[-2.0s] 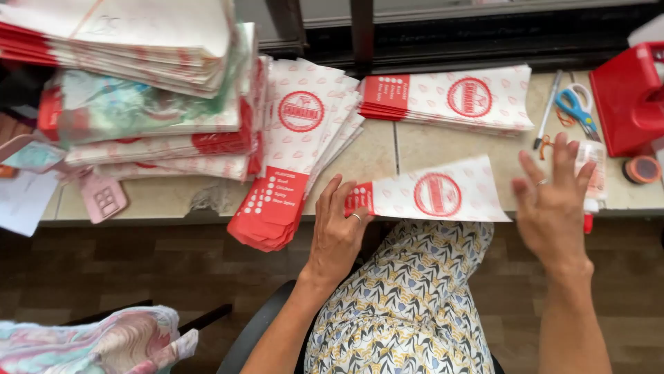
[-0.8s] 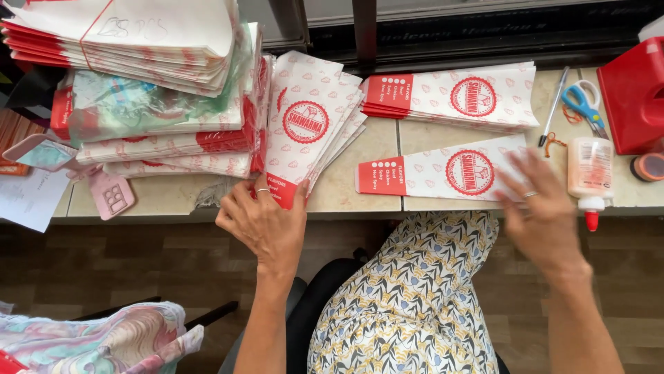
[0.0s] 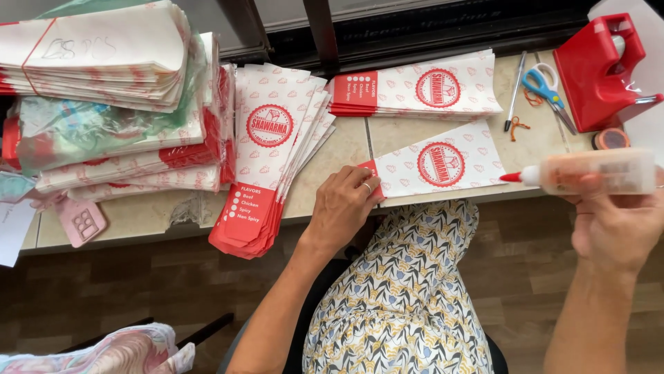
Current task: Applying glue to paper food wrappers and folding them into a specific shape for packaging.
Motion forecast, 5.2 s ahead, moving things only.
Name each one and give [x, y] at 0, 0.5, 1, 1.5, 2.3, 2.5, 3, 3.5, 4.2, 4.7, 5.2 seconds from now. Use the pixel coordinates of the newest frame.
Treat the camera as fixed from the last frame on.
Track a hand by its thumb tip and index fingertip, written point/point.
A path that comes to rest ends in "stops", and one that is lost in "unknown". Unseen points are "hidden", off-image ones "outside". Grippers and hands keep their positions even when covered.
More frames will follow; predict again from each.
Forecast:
glue bottle with red nozzle: [586, 172] [508, 181] [575, 178] [420, 184] [559, 159] stops
red and white shawarma wrapper: [426, 168] [428, 163] [425, 163] [421, 153] [425, 170] [425, 170] [424, 167] [423, 169] [418, 167] [420, 171] [350, 159]
left hand: [380, 197]/[374, 183] [373, 173]/[362, 170] [371, 170]/[361, 168] [369, 164]/[368, 167] [372, 207]/[381, 195] [373, 215]/[384, 198] [369, 208]/[382, 194] [365, 215]/[362, 195] [359, 222]/[374, 203] [379, 214]/[383, 201] [305, 199]/[302, 190]
right hand: [588, 175]/[610, 154] [502, 180]/[531, 186] [568, 175]/[608, 185] [421, 190]/[438, 180] [560, 141]/[581, 119] [496, 157]/[499, 146] [474, 207]/[494, 169] [472, 206]/[490, 171] [417, 218]/[421, 176] [420, 218]/[421, 177] [501, 133]/[503, 117]

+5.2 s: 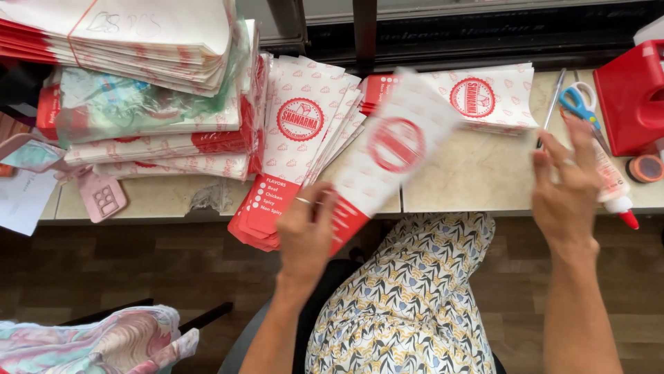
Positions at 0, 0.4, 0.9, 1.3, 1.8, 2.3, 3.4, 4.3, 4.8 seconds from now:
glue bottle with red nozzle: [610, 182] [610, 182] [610, 182] [588, 173] [658, 185] [560, 207] [567, 196] [587, 169] [581, 180]
red and white shawarma wrapper: [384, 161] [290, 139] [305, 135] [297, 136] [296, 143] stops
red and white shawarma wrapper: [462, 97] [450, 105] [455, 170] [455, 170] [454, 170] [448, 173] [451, 170] [454, 172] [448, 173]
left hand: [333, 197]/[330, 187] [264, 173]/[263, 169] [297, 169]/[262, 160] [292, 167]/[273, 173] [392, 188]/[393, 167] [395, 190]/[391, 183] [388, 171]/[383, 172] [401, 212]/[399, 183] [396, 215]/[408, 198]
right hand: [539, 148]/[541, 132] [464, 135]/[451, 116] [549, 168]/[555, 156] [581, 179]/[621, 180] [637, 184]/outside [548, 212]/[590, 206] [558, 195]/[592, 193] [611, 156]/[638, 165] [488, 190]/[491, 186]

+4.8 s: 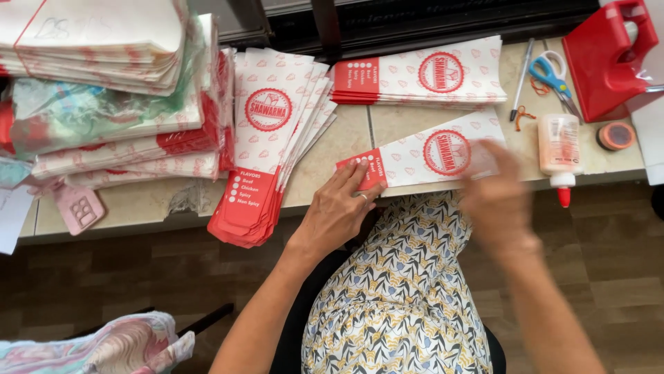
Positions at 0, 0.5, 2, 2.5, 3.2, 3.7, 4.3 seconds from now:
red and white shawarma wrapper: [428, 157] [427, 156] [418, 169] [295, 131] [316, 171] [328, 141] [254, 134]
red and white shawarma wrapper: [422, 74] [422, 74] [422, 74] [422, 74] [420, 129] [423, 132] [412, 154]
left hand: [375, 202]/[385, 184] [365, 197]/[379, 183] [365, 209]/[351, 181] [247, 189]/[243, 180] [320, 200]/[312, 186] [294, 168]/[291, 159] [283, 157]/[268, 137]
right hand: [464, 169]/[467, 165] [467, 200]/[497, 158] [499, 125]/[499, 112] [453, 103]/[456, 75] [452, 149]/[441, 140] [456, 154]/[445, 144] [444, 178]/[437, 165]

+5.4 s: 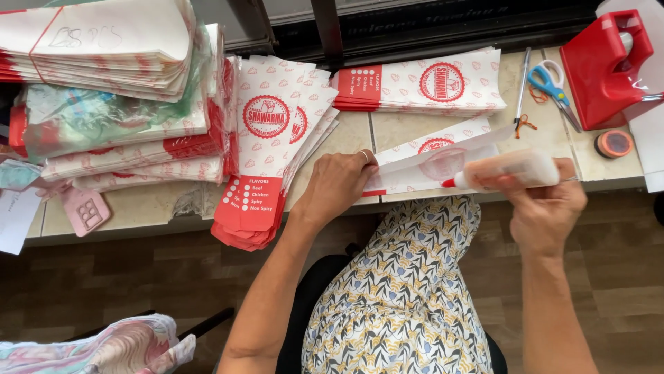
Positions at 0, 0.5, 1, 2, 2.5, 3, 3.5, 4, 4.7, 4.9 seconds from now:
glue bottle with red nozzle: [505, 171] [576, 169] [513, 176] [566, 156] [555, 159] stops
red and white shawarma wrapper: [425, 162] [426, 161] [427, 162] [423, 162] [423, 164] [420, 163] [420, 165] [342, 141] [260, 140] [263, 141]
red and white shawarma wrapper: [423, 84] [423, 84] [423, 84] [423, 84] [423, 84] [423, 84] [423, 84] [423, 84] [416, 144] [419, 157]
left hand: [374, 168]/[367, 166] [370, 166]/[367, 163] [371, 164]/[369, 165] [373, 203]/[382, 176] [369, 199]/[387, 187] [352, 206]/[370, 184] [378, 205]/[383, 191] [286, 186]/[290, 178] [253, 187]/[259, 167] [342, 179]/[348, 168]
right hand: [501, 175]/[532, 172] [573, 167]/[610, 165] [512, 174]/[542, 172] [574, 139]/[601, 140] [374, 225]/[386, 179] [466, 201]/[493, 162] [478, 200]/[490, 163] [493, 159]/[487, 124] [451, 168]/[436, 158] [515, 156]/[507, 146]

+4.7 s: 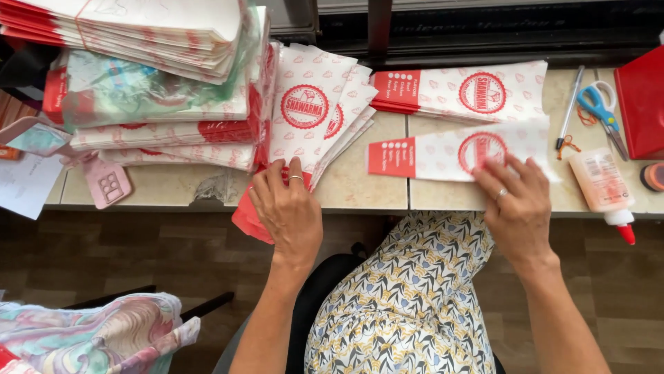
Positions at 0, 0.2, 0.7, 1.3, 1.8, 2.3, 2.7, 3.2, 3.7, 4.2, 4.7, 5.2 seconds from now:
glue bottle with red nozzle: [603, 187] [603, 187] [656, 198] [577, 198] [605, 200] [447, 192] [575, 183] [612, 180] [614, 192] stops
red and white shawarma wrapper: [462, 155] [465, 169] [464, 174] [466, 172] [467, 172] [468, 167] [462, 173] [465, 173] [462, 173] [461, 171] [446, 183] [421, 171]
left hand: [287, 180]/[296, 161] [379, 182]/[387, 171] [414, 196]/[414, 181] [411, 166]/[407, 163] [409, 165]/[406, 168] [412, 156]/[411, 160] [413, 168]/[411, 170] [417, 195]/[432, 178] [413, 216]/[430, 188] [407, 223]/[413, 182] [402, 221]/[412, 201] [364, 200]/[360, 186]
right hand: [490, 183]/[476, 170] [563, 178]/[556, 167] [630, 197]/outside [564, 194]/[594, 202] [596, 200]/[636, 212] [441, 198]/[464, 190] [580, 180]/[591, 174] [629, 172]/[643, 155] [491, 219]/[528, 171] [493, 219]/[529, 180] [472, 186]/[442, 168] [550, 137]/[554, 120]

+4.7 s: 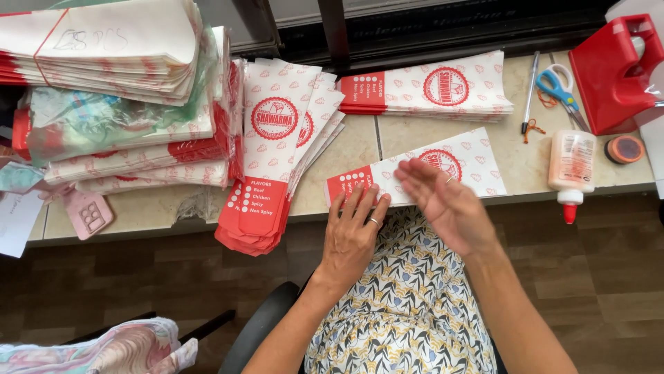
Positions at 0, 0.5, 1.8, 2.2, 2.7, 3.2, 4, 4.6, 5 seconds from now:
glue bottle with red nozzle: [572, 167] [572, 167] [576, 168] [590, 175] [543, 169] [600, 167] [419, 174] [579, 151] [583, 157]
red and white shawarma wrapper: [418, 176] [391, 166] [270, 143] stops
red and white shawarma wrapper: [427, 88] [427, 88] [439, 159] [441, 161] [440, 160] [440, 160] [448, 152] [433, 162] [434, 163]
left hand: [380, 218]/[387, 197] [338, 200]/[332, 187] [394, 183]/[389, 179] [392, 190]/[394, 174] [387, 165]/[377, 163] [385, 165]/[375, 168] [384, 161]/[382, 162] [384, 185]/[379, 182] [363, 187]/[366, 186]
right hand: [441, 176]/[413, 161] [510, 121]/[512, 105] [569, 173]/[577, 164] [589, 178]/[618, 146] [533, 168]/[556, 170] [591, 161]/[623, 157] [424, 180]/[433, 170] [582, 148]/[602, 127] [485, 186]/[483, 181]

